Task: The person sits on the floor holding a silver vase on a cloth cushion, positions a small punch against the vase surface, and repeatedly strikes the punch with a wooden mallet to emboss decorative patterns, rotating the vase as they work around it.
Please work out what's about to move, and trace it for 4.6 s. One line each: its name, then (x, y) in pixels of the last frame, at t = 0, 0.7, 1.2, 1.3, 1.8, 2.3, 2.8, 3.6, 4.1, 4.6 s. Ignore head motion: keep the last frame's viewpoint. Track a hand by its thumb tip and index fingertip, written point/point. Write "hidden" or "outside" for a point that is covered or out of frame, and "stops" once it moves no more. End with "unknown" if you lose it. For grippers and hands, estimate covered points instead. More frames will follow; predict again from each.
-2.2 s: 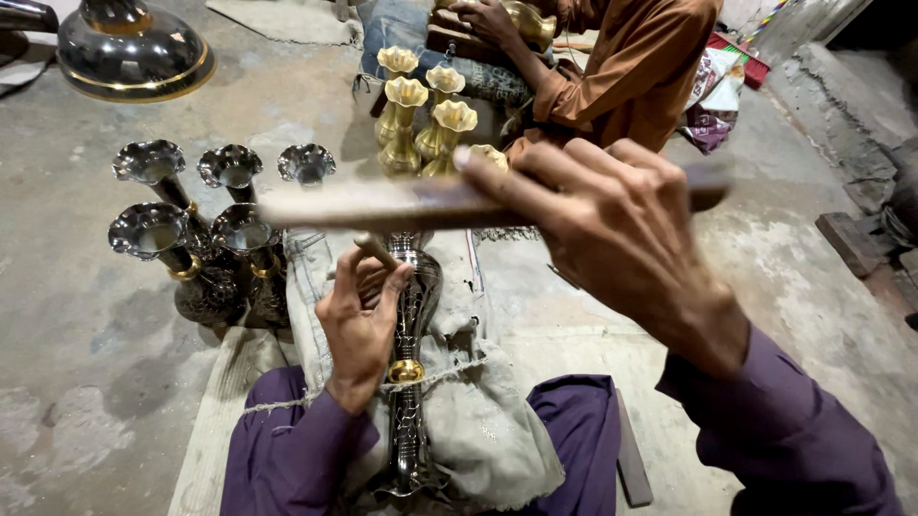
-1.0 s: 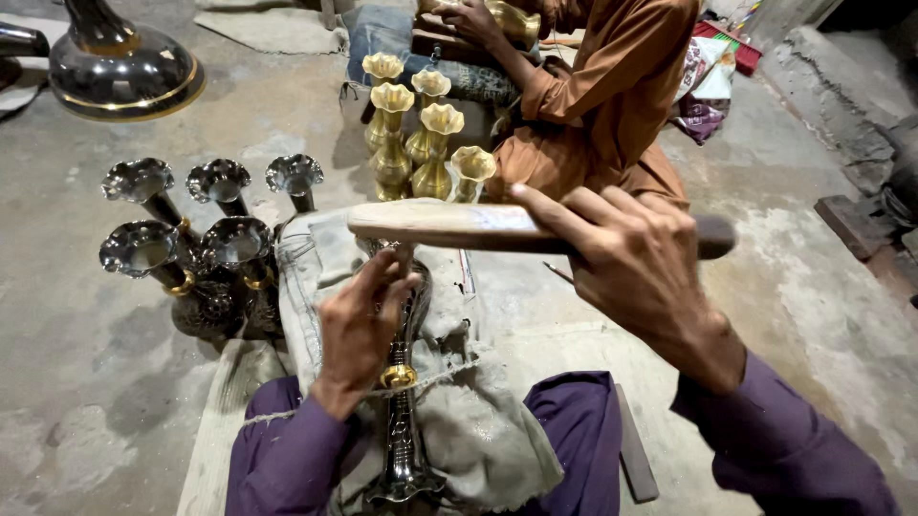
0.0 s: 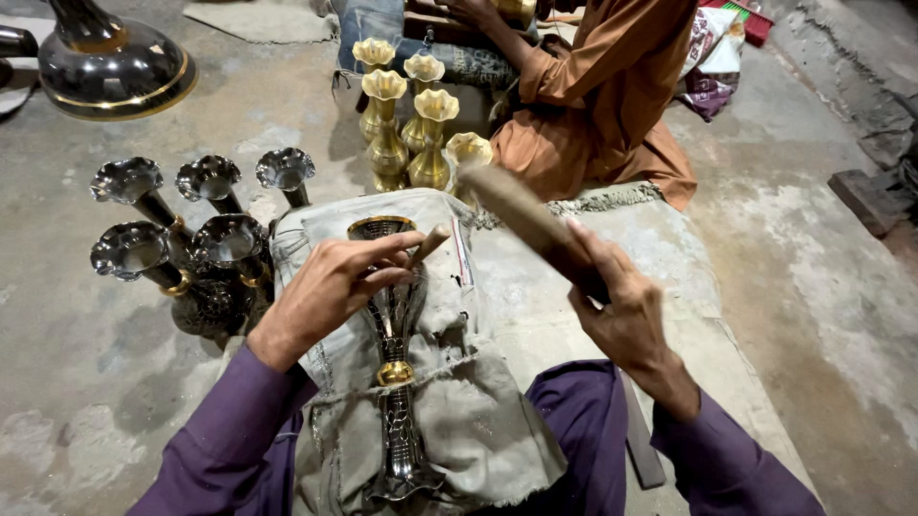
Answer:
wooden mallet stick: (552, 241) (543, 241) (545, 263) (546, 268) (575, 246) (544, 269) (541, 277) (567, 290) (535, 281) (492, 243)
small punch: (426, 248) (408, 245) (421, 248) (422, 249) (431, 260) (420, 257) (432, 264) (431, 260) (380, 276) (373, 281)
left hand: (406, 277)/(426, 231) (399, 275)/(410, 226) (406, 277)/(421, 233) (405, 281)/(422, 234) (413, 286)/(432, 240) (408, 284)/(417, 237) (414, 287)/(429, 245) (413, 286)/(427, 243) (390, 298)/(372, 259) (393, 300)/(369, 265)
right hand: (574, 280)/(580, 219) (584, 288)/(572, 222) (576, 296)/(567, 244) (579, 310)/(566, 247) (568, 307)/(598, 244) (581, 311)/(574, 251) (575, 313)/(571, 260) (581, 320)/(579, 267) (575, 307)/(537, 259) (543, 258)/(507, 214)

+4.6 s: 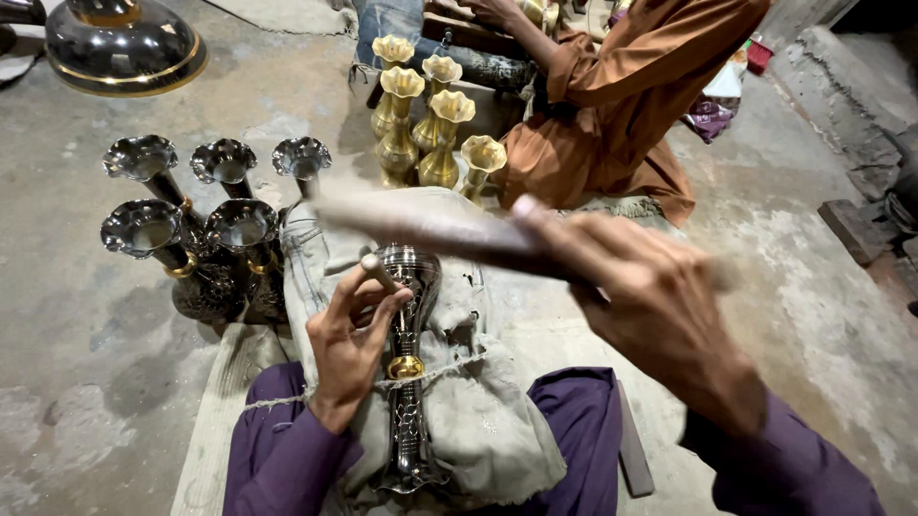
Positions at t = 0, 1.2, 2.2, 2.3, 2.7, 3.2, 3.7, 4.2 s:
wooden mallet stick: (509, 244) (536, 258) (536, 264) (549, 275) (573, 383) (549, 383) (359, 515) (409, 453)
small punch: (382, 275) (422, 268) (377, 285) (376, 310) (190, 492) (237, 473) (158, 472) (246, 345)
left hand: (399, 295)/(379, 258) (417, 292)/(419, 253) (405, 302)/(389, 265) (384, 314)/(378, 292) (201, 454)/(174, 436) (271, 464)/(232, 432) (198, 465)/(135, 453) (286, 376)/(243, 333)
right hand: (557, 262)/(527, 215) (578, 276)/(553, 235) (579, 263)/(523, 223) (601, 295)/(553, 244) (555, 426)/(573, 384) (529, 454)/(542, 389) (423, 489)/(392, 466) (475, 486)/(450, 448)

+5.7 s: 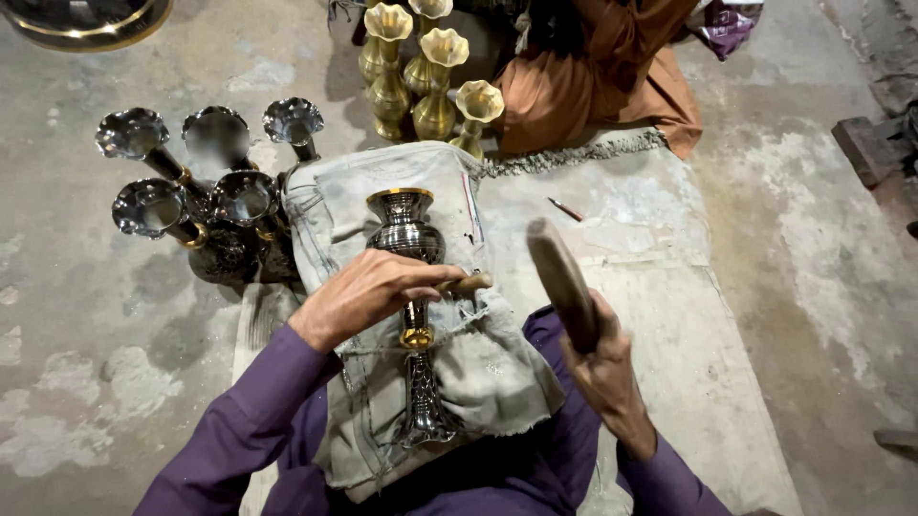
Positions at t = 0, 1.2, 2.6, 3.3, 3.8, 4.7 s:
wooden mallet stick: (565, 291) (502, 194) (550, 266) (594, 294) (589, 319) (523, 222)
small punch: (465, 284) (397, 259) (466, 270) (466, 284) (463, 295) (383, 269)
left hand: (438, 299)/(460, 269) (414, 280)/(390, 247) (445, 293)/(465, 257) (439, 302)/(465, 266) (441, 306)/(466, 279) (404, 288)/(375, 256)
right hand: (562, 330)/(587, 281) (567, 237)/(538, 171) (585, 291)/(581, 246) (593, 310)/(612, 276) (583, 313)/(601, 290) (564, 232)/(524, 197)

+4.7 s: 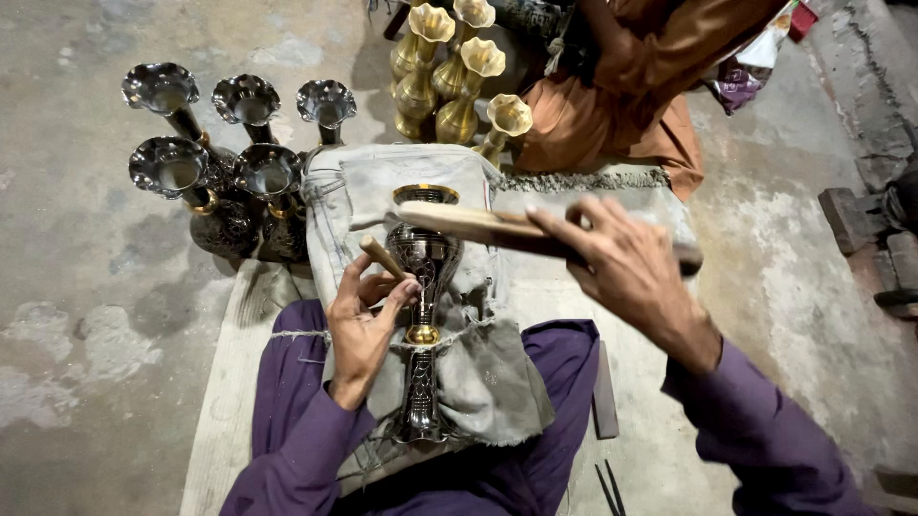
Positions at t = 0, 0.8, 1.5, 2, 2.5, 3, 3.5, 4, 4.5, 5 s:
wooden mallet stick: (534, 236) (462, 182) (533, 210) (472, 200) (487, 213) (523, 248) (530, 295) (623, 333) (553, 282) (553, 305)
small punch: (387, 262) (381, 269) (384, 267) (385, 268) (391, 264) (425, 254) (457, 273) (432, 242) (469, 282) (472, 290)
left hand: (406, 284)/(382, 248) (403, 287)/(373, 257) (410, 285)/(377, 250) (406, 285)/(376, 251) (410, 285)/(392, 251) (414, 280)/(420, 240) (432, 298)/(453, 259) (420, 271)/(434, 228) (439, 296)/(468, 267) (438, 294)/(473, 276)
right hand: (572, 252)/(539, 213) (522, 200)/(473, 145) (561, 202)/(505, 173) (528, 207)/(481, 158) (540, 230)/(509, 180) (567, 274)/(536, 220) (552, 335)/(555, 289) (551, 361)/(568, 340) (517, 349)/(530, 335) (511, 327)/(518, 334)

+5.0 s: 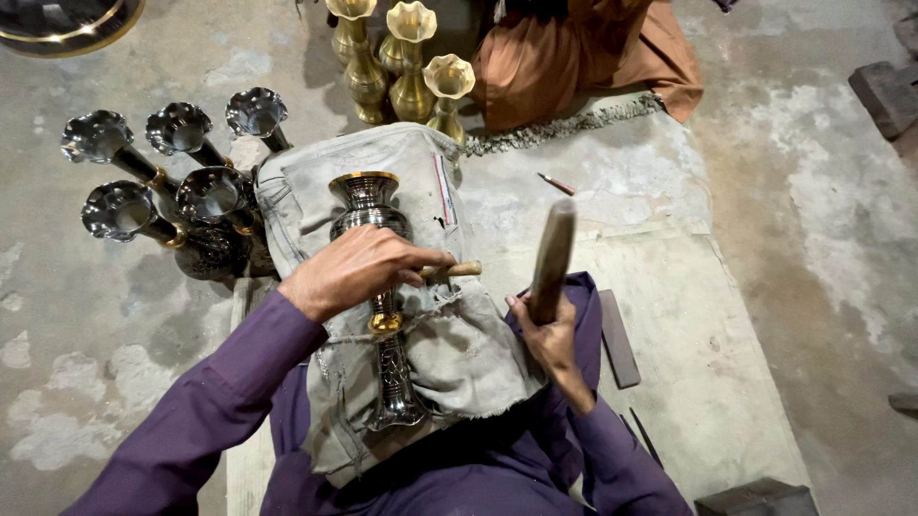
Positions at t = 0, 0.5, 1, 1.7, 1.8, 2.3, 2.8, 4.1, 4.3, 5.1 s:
wooden mallet stick: (551, 265) (543, 271) (548, 237) (566, 208) (540, 249) (495, 223) (465, 209) (533, 228) (551, 217) (575, 262)
small punch: (452, 269) (449, 262) (429, 244) (416, 243) (413, 243) (368, 251) (373, 249) (430, 244) (430, 244) (454, 271)
left hand: (418, 280)/(450, 255) (423, 280)/(443, 247) (414, 268)/(429, 231) (404, 269)/(409, 227) (398, 268)/(402, 227) (388, 266)/(364, 236) (385, 266)/(369, 235) (411, 269)/(424, 228) (411, 272)/(425, 228) (421, 281)/(448, 254)
right hand: (512, 296)/(521, 302) (514, 297)/(521, 289) (520, 281)/(535, 255) (548, 261)/(554, 228) (564, 275)/(545, 228) (545, 220)/(505, 194) (521, 206)/(476, 185) (540, 279)/(538, 253) (539, 279)/(543, 258) (527, 306)/(540, 292)

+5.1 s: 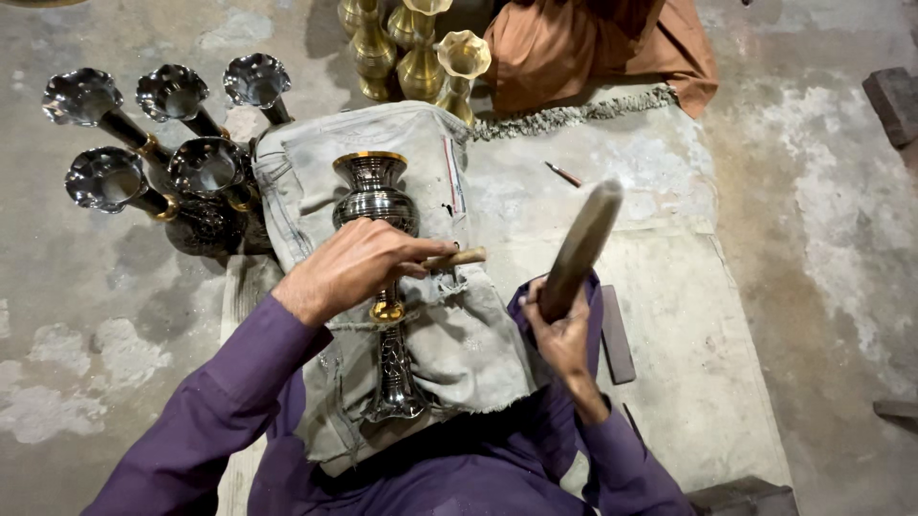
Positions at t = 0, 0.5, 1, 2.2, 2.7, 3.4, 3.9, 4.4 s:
wooden mallet stick: (578, 255) (540, 249) (483, 192) (511, 201) (534, 232) (529, 252) (467, 175) (466, 178)
small punch: (456, 259) (384, 229) (364, 239) (418, 227) (436, 232) (375, 229) (366, 244) (379, 239)
left hand: (422, 268)/(452, 241) (386, 254)/(397, 218) (382, 261)/(360, 221) (405, 259)/(411, 209) (417, 259)/(430, 223) (386, 248)/(376, 213) (388, 260)/(358, 229) (389, 257)/(370, 224)
right hand: (527, 298)/(541, 284) (540, 287)/(545, 266) (538, 226)/(513, 168) (551, 255)/(541, 194) (554, 284)/(554, 232) (544, 295)/(547, 248) (539, 218)/(520, 154) (531, 206)/(520, 144)

